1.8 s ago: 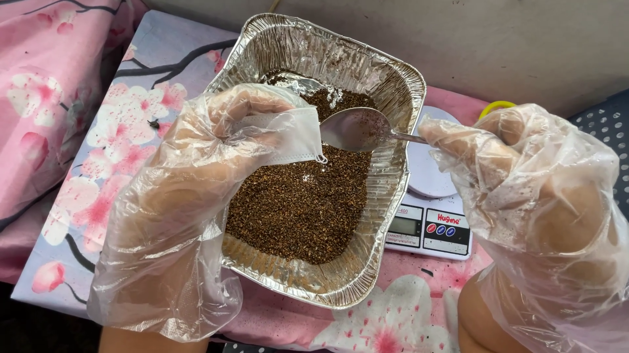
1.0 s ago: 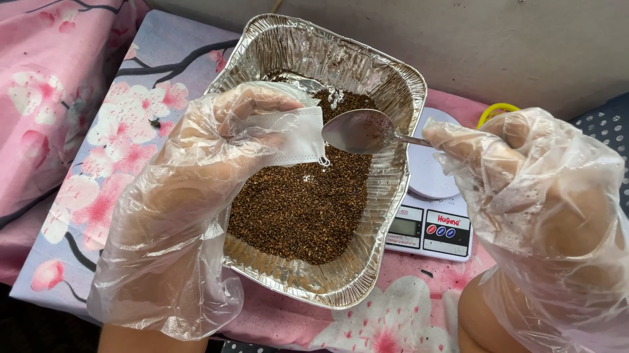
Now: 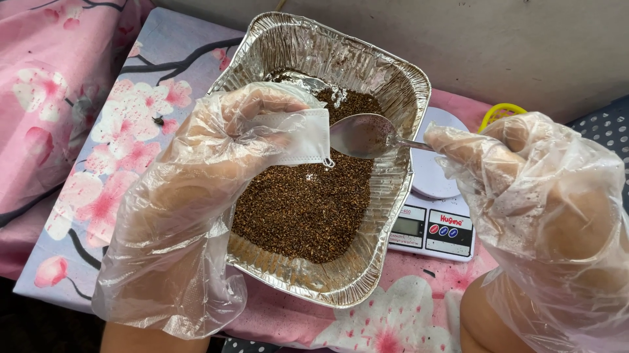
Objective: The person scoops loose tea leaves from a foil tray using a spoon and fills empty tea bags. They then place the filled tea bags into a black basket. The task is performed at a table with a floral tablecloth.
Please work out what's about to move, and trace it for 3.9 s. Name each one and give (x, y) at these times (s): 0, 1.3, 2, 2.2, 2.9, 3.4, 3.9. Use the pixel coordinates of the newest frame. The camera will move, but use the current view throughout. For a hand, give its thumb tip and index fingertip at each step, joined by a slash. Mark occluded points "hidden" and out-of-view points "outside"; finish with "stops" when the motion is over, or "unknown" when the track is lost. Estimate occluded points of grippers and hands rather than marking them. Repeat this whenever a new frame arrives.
metal spoon: (380, 137) (382, 138) (380, 137) (380, 137) (378, 137) (371, 136) (366, 137)
white drawstring tea bag: (297, 137) (299, 136) (302, 134) (302, 133) (312, 137) stops
left hand: (293, 139)/(305, 110) (299, 137)/(309, 111) (300, 136)/(310, 110) (304, 135)/(312, 111) (314, 125)/(326, 125) (336, 167)/(327, 90) (316, 113)/(327, 92)
right hand: (449, 140)/(465, 139) (455, 157)/(457, 144) unknown

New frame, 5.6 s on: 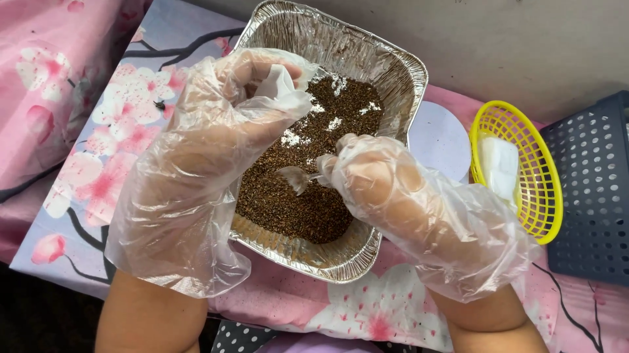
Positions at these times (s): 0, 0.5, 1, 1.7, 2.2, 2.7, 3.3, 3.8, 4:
metal spoon: (303, 179) (379, 129) (367, 148) (371, 134) (374, 87) (352, 64) (378, 66) (334, 111) (328, 111)
white drawstring tea bag: (276, 88) (303, 135) (311, 151) (317, 148) (311, 125) (325, 126) (347, 127) (342, 146) (340, 147)
left hand: (303, 93)/(307, 78) (312, 156)/(310, 150) (321, 164)/(327, 151) (340, 165)/(332, 139) (341, 144)/(338, 116) (361, 146)/(334, 127) (361, 156)/(338, 158) (302, 135)/(315, 127) (321, 127)/(369, 133)
right hand: (409, 166)/(359, 142) (419, 140)/(422, 127) (427, 163)/(423, 161) (424, 128)/(441, 169) (409, 122)/(412, 131) (351, 132)/(370, 151) (386, 113)/(402, 132) (395, 132)/(389, 144) (367, 129)/(368, 136)

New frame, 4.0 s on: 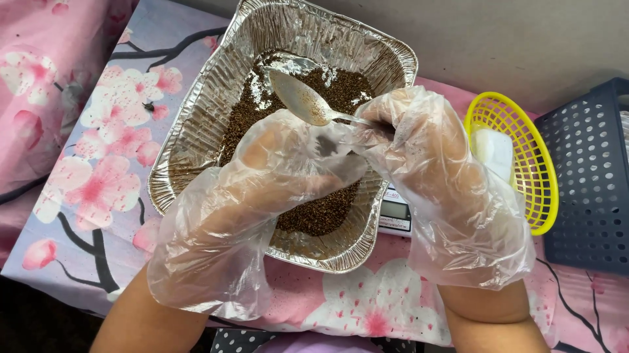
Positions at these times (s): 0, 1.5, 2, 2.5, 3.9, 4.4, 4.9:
metal spoon: (317, 110) (325, 162) (352, 148) (368, 136) (388, 97) (334, 124) (323, 137)
white drawstring tea bag: (331, 146) (265, 94) (278, 101) (317, 151) (311, 124) (238, 64) (252, 71)
left hand: (311, 125)/(360, 131) (297, 100)/(293, 95) (302, 121)/(280, 128) (331, 168)/(316, 157) (346, 139)/(329, 125) (283, 69)/(265, 57) (285, 78)/(274, 68)
right hand: (357, 126)/(359, 134) (453, 145)/(427, 126) (419, 143)/(422, 139) (453, 153)/(458, 150) (435, 112)/(448, 130) (408, 140)/(385, 126) (377, 134)/(370, 131)

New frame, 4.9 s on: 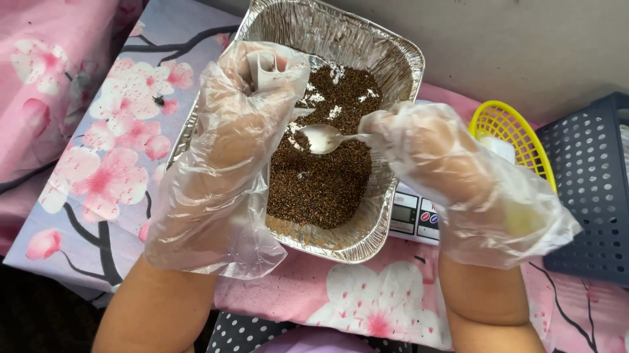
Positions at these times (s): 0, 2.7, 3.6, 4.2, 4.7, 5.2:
metal spoon: (329, 139) (392, 109) (391, 99) (304, 179) (304, 188) (304, 188)
white drawstring tea bag: (265, 71) (309, 113) (328, 120) (311, 84) (338, 106) (357, 125)
left hand: (297, 79)/(287, 69) (346, 130)/(313, 130) (345, 144)/(329, 131) (337, 96)/(340, 78) (352, 128)/(355, 122) (364, 160)/(356, 158)
right hand: (383, 138)/(376, 134) (470, 128)/(503, 132) (454, 111)/(469, 119) (355, 170)/(363, 179) (391, 112)/(385, 103) (396, 103)/(408, 123)

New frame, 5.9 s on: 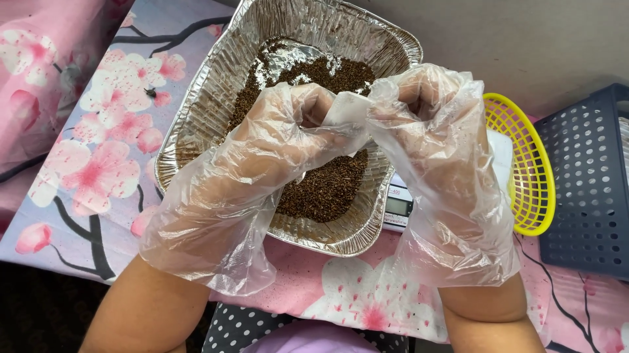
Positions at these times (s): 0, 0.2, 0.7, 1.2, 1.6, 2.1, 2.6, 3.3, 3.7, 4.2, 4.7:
white drawstring tea bag: (346, 114) (345, 117) (344, 125) (341, 119) (336, 119) (342, 142) (342, 117) (335, 104) (335, 98) (343, 104) (323, 101)
left hand: (360, 133)/(337, 128) (366, 139)/(348, 141) (353, 149)/(351, 157) (361, 153)/(373, 136) (359, 151)/(339, 136) (348, 132)/(324, 149) (338, 125)/(348, 112) (341, 138)/(330, 137) (347, 108)/(324, 124) (352, 150)/(340, 119) (358, 121)/(337, 98)
right hand: (362, 98)/(383, 130) (348, 104)/(376, 147) (373, 109)/(393, 127) (357, 111)/(370, 134) (351, 120)/(386, 142) (381, 103)/(385, 121) (364, 95)/(380, 123) (383, 78)/(389, 91) (396, 72)/(404, 89) (366, 103)/(382, 120) (343, 106)/(364, 119)

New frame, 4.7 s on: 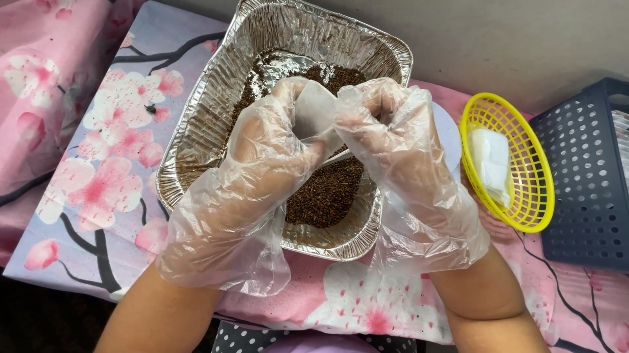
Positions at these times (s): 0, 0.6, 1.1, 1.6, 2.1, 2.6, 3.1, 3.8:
metal spoon: (334, 154) (334, 154) (295, 166) (318, 154) (314, 165) (366, 135) (362, 137) (359, 133)
white drawstring tea bag: (314, 111) (299, 99) (246, 77) (277, 107) (280, 110) (290, 134) (305, 145) (304, 143)
left hand: (349, 128)/(328, 107) (312, 113)/(316, 91) (261, 97)/(251, 46) (278, 99)/(292, 105) (288, 100)/(294, 118) (288, 124)/(309, 122) (309, 145)/(327, 133) (307, 139)/(324, 140)
right hand: (335, 114)/(356, 126) (366, 96)/(372, 113) (336, 136)/(335, 148) (448, 136)/(408, 113) (392, 130)/(374, 135) (501, 168)/(472, 157) (497, 165)/(498, 173) (453, 153)/(494, 172)

